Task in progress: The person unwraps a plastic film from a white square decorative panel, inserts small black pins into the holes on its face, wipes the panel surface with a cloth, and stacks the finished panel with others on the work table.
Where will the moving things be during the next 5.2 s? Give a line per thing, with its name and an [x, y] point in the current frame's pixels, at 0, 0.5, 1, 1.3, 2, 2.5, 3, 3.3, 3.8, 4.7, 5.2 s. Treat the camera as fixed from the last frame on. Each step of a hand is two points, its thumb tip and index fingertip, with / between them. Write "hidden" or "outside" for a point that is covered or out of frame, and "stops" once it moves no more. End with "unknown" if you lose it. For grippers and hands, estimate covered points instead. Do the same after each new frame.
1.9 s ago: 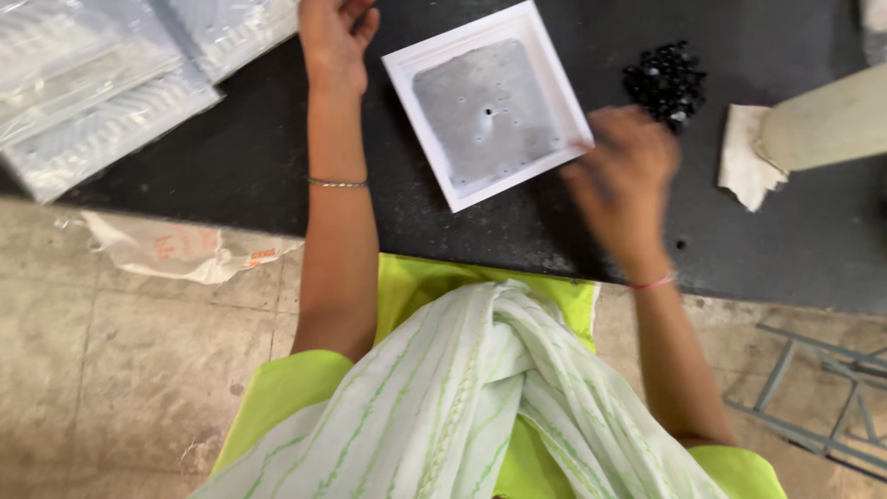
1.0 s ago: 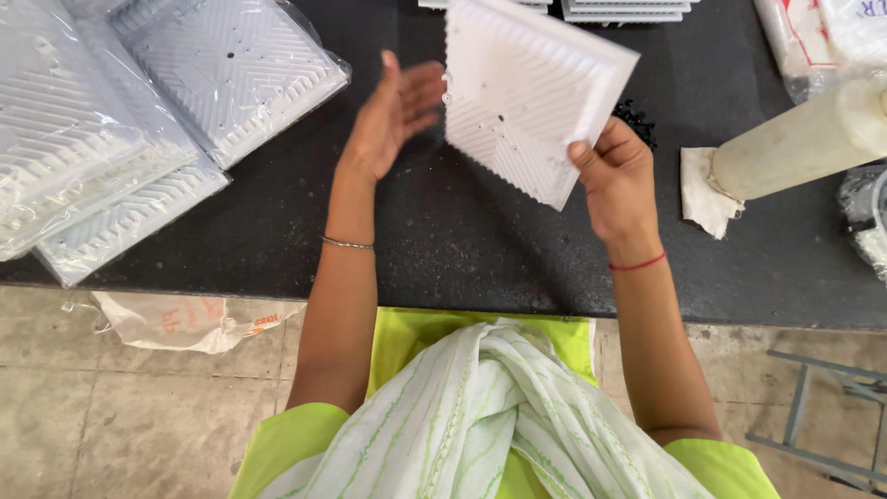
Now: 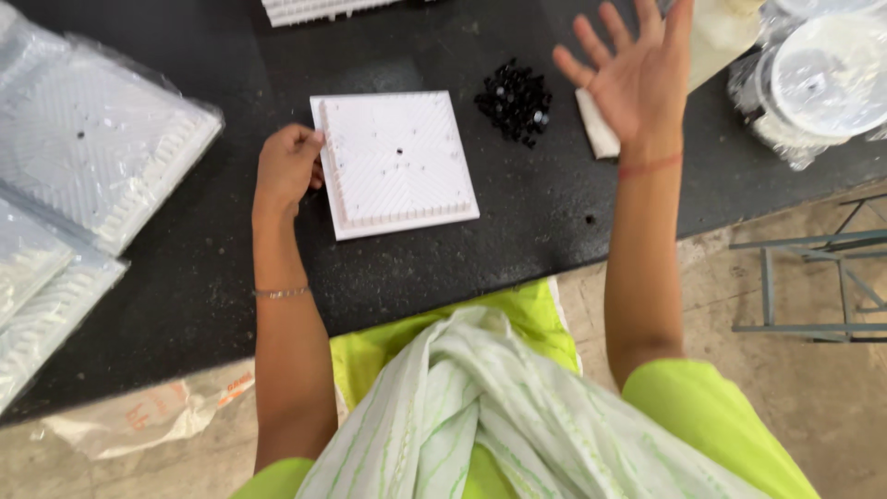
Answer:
white square panel: [395, 161] [392, 164] [395, 163] [405, 156] [406, 148] [406, 149] [409, 146] [412, 146] [408, 153] [428, 134] [439, 124]
small black pin: hidden hidden hidden hidden [421, 141] [422, 141] [420, 140] [418, 143] [415, 148] [432, 154] [434, 156]
left hand: [320, 133]/[324, 145] [313, 114]/[324, 137] [318, 115]/[325, 143] [322, 109]/[325, 142] [325, 103]/[328, 139] [325, 103]/[327, 140] [326, 102]/[327, 139] [329, 97]/[330, 137] [329, 107]/[328, 141] [326, 94]/[339, 109] [311, 81]/[326, 75]
right hand: [698, 4]/outside [561, 108]/[566, 79] [514, 137]/[520, 124] [508, 128]/[514, 119] [406, 148]/[396, 133] [408, 149]/[397, 136] [411, 151]/[398, 140] [422, 147]/[400, 139] [431, 153]/[410, 147] [493, 154]/[480, 129] [488, 159]/[480, 140]

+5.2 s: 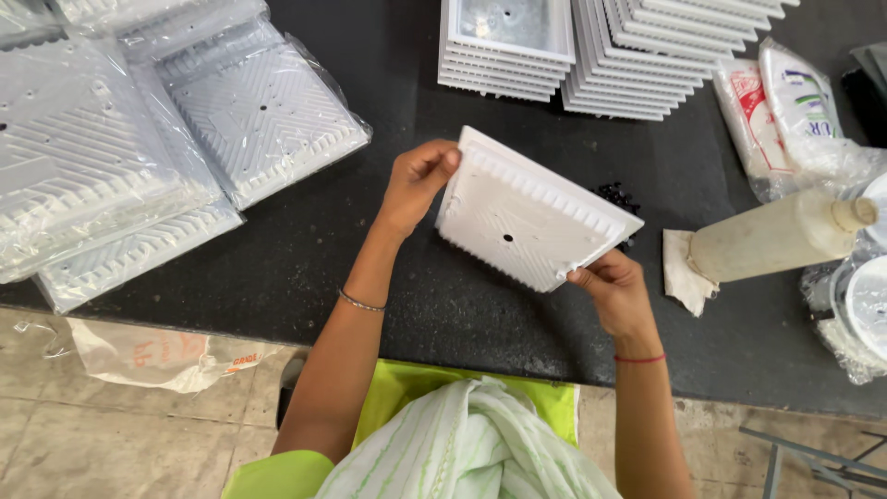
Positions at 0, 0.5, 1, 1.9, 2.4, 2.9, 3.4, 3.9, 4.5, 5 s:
white square panel: [528, 215] outside outside [527, 8] stops
pair of white square panels: [262, 114] [262, 114] [262, 114] [262, 114] [287, 111] [337, 128] [457, 219] [447, 232] [456, 233] [421, 236]
clear plastic wrapper: [265, 114] [265, 114] [265, 114] [265, 114] [290, 110] [338, 128] [460, 219] [449, 235] [461, 238] [426, 239]
small black pin: [509, 237] outside [513, 1] outside outside outside hidden hidden hidden hidden
left hand: [458, 149]/[468, 148] [399, 117]/[412, 114] [402, 111]/[413, 107] [376, 111]/[380, 109] [354, 144]/[375, 137] [396, 160]/[416, 163] [461, 292]/[466, 312] [440, 320]/[437, 340] [456, 338]/[452, 347] [386, 331]/[377, 331]
right hand: [570, 266]/[569, 248] [531, 43]/[524, 28] [517, 36]/[505, 25] [505, 235]/[501, 220] [513, 323]/[510, 314] [526, 330]/[525, 322] [544, 331]/[542, 323] [550, 238]/[548, 227] [560, 248]/[559, 236] [554, 256]/[546, 252]

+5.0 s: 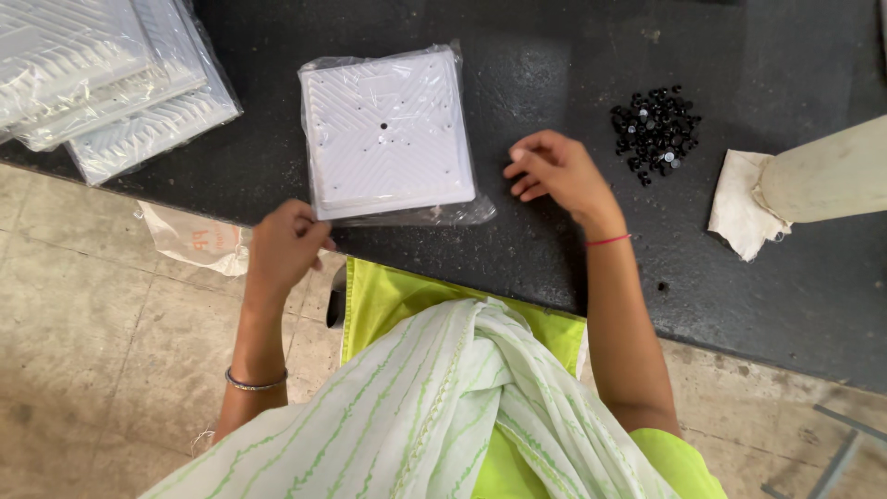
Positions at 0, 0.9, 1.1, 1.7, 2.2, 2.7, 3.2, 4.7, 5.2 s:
pair of white square panels: [385, 133] [393, 141] [389, 141] [376, 139] [407, 102] [470, 99] [510, 115] [441, 156] [452, 142]
clear plastic wrapper: [389, 137] [398, 146] [394, 147] [378, 145] [408, 108] [468, 109] [508, 124] [456, 158] [462, 148]
left hand: [325, 223]/[321, 223] [280, 203]/[269, 190] [277, 202]/[267, 190] [298, 167]/[296, 154] [357, 102]/[339, 51] [493, 124]/[477, 60] [527, 142]/[527, 61] [472, 214]/[492, 180] [487, 206]/[487, 194]
right hand: [516, 159]/[513, 157] [492, 207]/[497, 197] [500, 156]/[503, 153] [441, 138]/[454, 117] [463, 127]/[476, 108] [492, 81]/[484, 48] [555, 102]/[570, 24] [591, 175]/[587, 150] [538, 237]/[526, 212]

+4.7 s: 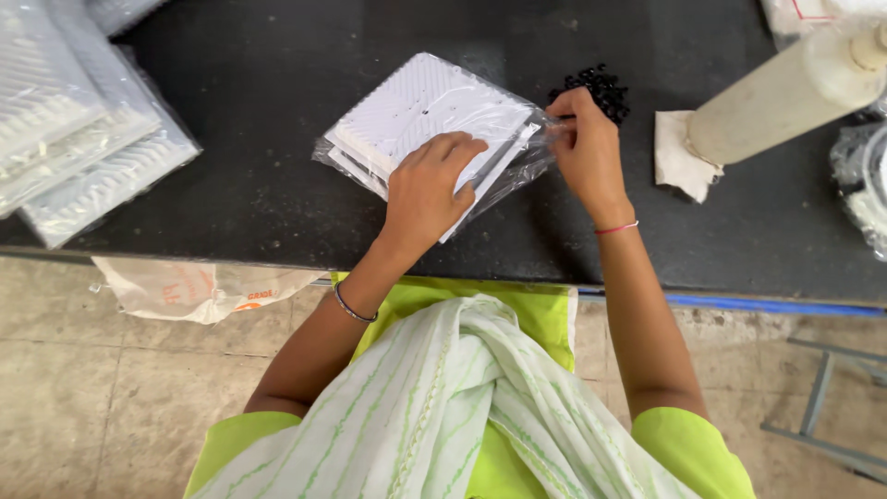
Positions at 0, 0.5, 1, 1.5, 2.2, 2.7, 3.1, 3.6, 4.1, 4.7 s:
pair of white square panels: [430, 136] [435, 124] [439, 125] [437, 127] [436, 135] [436, 138] [452, 132] [478, 110] [483, 97] [458, 76]
clear plastic wrapper: [441, 139] [444, 130] [449, 138] [445, 137] [441, 140] [445, 146] [331, 98] [325, 152] [234, 186] [73, 268]
left hand: [467, 185]/[481, 147] [477, 177]/[476, 166] [473, 192]/[462, 156] [445, 173]/[443, 166] [444, 166]/[431, 156] [386, 79]/[378, 85] [236, 66]/[249, 74] [321, 142]/[262, 68] [201, 181]/[207, 176] [88, 273]/[94, 277]
right hand: [563, 135]/[557, 111] [528, 198]/[514, 176] [512, 252]/[487, 253] [522, 197]/[515, 175] [498, 196]/[495, 192] [492, 178]/[495, 170] [523, 146]/[522, 142] [545, 122]/[540, 118] [549, 114]/[547, 106] [522, 105]/[518, 99]

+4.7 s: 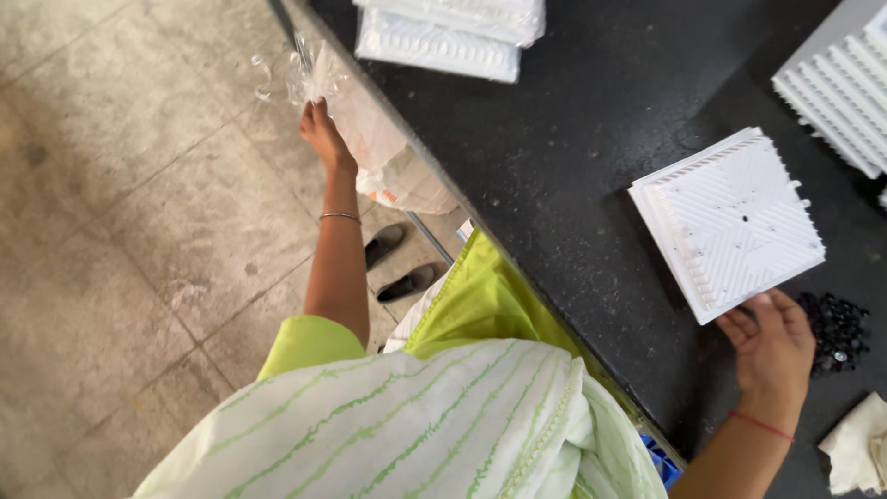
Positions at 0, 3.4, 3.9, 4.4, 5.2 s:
pair of white square panels: [730, 223] [703, 244] [690, 230] [692, 222] [692, 220]
left hand: [315, 92]/[309, 93] [646, 194]/[649, 173] [689, 125]/[698, 115] [671, 136]/[675, 123] [690, 117]/[697, 111]

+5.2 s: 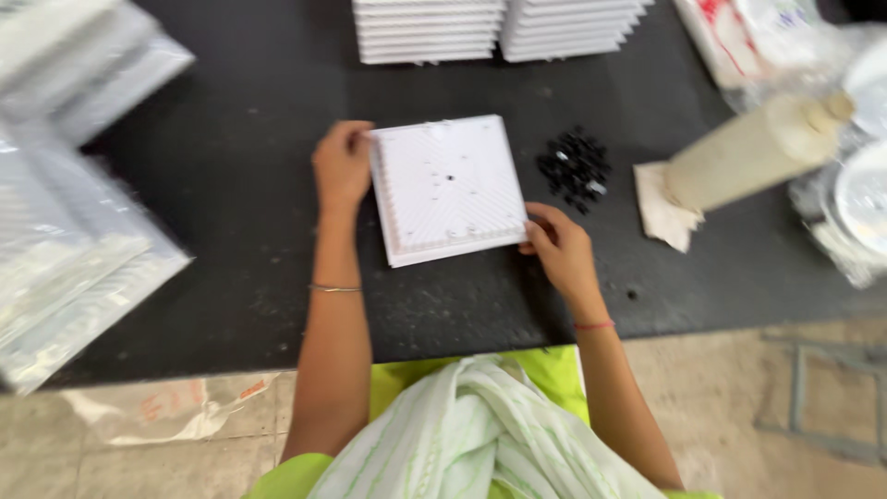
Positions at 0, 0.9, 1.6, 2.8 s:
pair of white square panels: [448, 187] [446, 204] [445, 205] [455, 201]
small black pin: hidden hidden [568, 230] [461, 197]
left hand: [365, 134]/[364, 126] [362, 150]/[363, 147] stops
right hand: [530, 225]/[525, 209] [549, 193]/[555, 190] [572, 236]/[576, 228] [468, 203]/[463, 189]

